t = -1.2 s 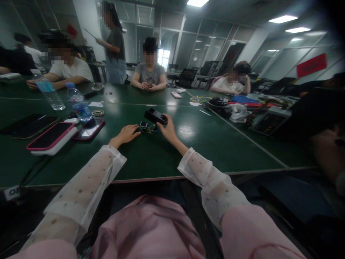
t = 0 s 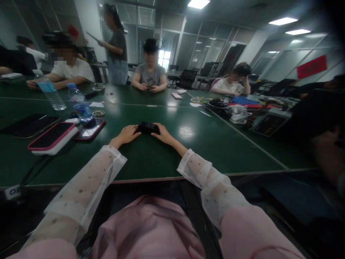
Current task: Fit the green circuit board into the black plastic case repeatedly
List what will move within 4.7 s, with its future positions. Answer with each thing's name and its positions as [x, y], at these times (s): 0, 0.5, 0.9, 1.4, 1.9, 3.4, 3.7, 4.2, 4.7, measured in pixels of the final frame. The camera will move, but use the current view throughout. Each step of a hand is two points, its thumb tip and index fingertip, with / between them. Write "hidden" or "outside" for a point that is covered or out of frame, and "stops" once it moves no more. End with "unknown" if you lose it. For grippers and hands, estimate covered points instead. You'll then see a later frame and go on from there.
black plastic case: [148, 128] [148, 128] [148, 128] [148, 128] [148, 128] [164, 117] [163, 120] stops
right hand: [152, 134]/[152, 124] [152, 134]/[152, 124] [152, 134]/[152, 124] [152, 134]/[152, 124] [152, 134]/[152, 124] [164, 122]/[169, 115] [164, 126]/[169, 119] stops

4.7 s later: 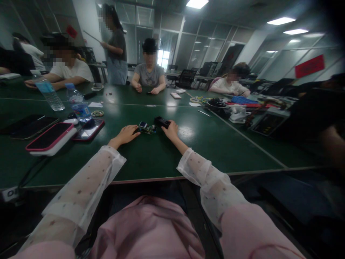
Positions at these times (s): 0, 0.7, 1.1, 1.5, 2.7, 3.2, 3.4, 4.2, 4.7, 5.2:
black plastic case: [162, 123] [162, 123] [162, 122] [162, 123] [162, 122] [151, 121] [151, 121] [147, 129] stops
right hand: [163, 127]/[168, 121] [163, 127]/[168, 122] [163, 128]/[168, 121] [163, 128]/[168, 122] [163, 127]/[168, 120] [153, 127]/[157, 118] [153, 127]/[157, 118] [152, 135]/[152, 125] stops

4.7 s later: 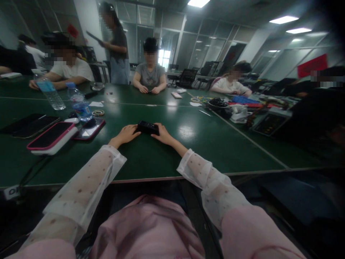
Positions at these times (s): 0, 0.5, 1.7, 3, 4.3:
black plastic case: [148, 128] [149, 128] [157, 117] [165, 122] [165, 122]
right hand: [152, 135]/[153, 124] [151, 134]/[153, 125] [157, 123]/[163, 116] [164, 126]/[170, 119] [166, 126]/[171, 120]

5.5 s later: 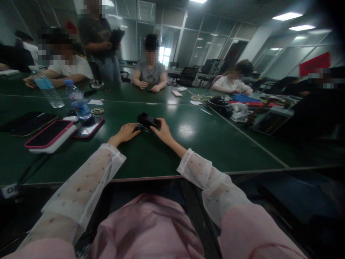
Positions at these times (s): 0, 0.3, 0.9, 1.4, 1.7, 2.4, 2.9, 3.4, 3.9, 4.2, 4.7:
black plastic case: [149, 121] [147, 126] [147, 126] [147, 126] [148, 124] [159, 119] [158, 122] [158, 122] [153, 118] [151, 120] [149, 126]
left hand: [139, 131]/[139, 126] [140, 131]/[139, 126] [140, 131]/[139, 127] [140, 131]/[140, 127] [140, 131]/[138, 122] [140, 131]/[138, 127] [140, 131]/[139, 127] [139, 131]/[139, 127] [140, 130]/[137, 120] [140, 131]/[136, 118] [140, 130]/[138, 121]
right hand: [150, 127]/[155, 120] [150, 134]/[152, 124] [151, 134]/[152, 124] [150, 133]/[152, 124] [151, 131]/[153, 123] [160, 126]/[164, 119] [160, 127]/[165, 120] [160, 127]/[164, 121] [154, 123]/[159, 116] [153, 124]/[156, 117] [153, 131]/[154, 123]

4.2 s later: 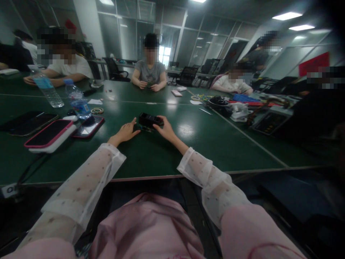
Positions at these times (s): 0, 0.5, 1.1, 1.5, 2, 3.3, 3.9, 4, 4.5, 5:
black plastic case: [151, 120] [149, 126] [150, 126] [150, 126] [150, 126] [154, 117] [173, 111] [174, 114] [171, 118] [171, 118]
left hand: [139, 130]/[135, 117] [140, 130]/[138, 120] [140, 130]/[138, 127] stops
right hand: [153, 124]/[156, 117] [153, 131]/[154, 122] [153, 133]/[154, 123] [153, 133]/[154, 123] [153, 132]/[154, 123] [155, 123]/[159, 116] [174, 118]/[179, 112] [175, 119]/[180, 114] [171, 124]/[177, 118] [171, 124]/[178, 119]

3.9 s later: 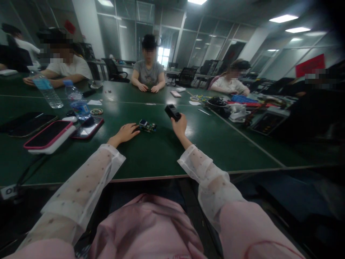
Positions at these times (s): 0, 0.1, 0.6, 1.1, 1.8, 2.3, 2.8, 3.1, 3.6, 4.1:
black plastic case: [172, 112] [173, 115] [170, 119] [170, 119] [171, 119] [170, 119] [170, 119] [171, 117] [152, 118] [148, 127]
right hand: [173, 119]/[178, 113] [174, 120]/[179, 115] [170, 125]/[177, 119] [170, 125]/[177, 119] [171, 124]/[176, 118] [170, 124]/[176, 117] [171, 124]/[175, 118] [171, 120]/[176, 115] [153, 124]/[157, 115] [151, 133]/[151, 123]

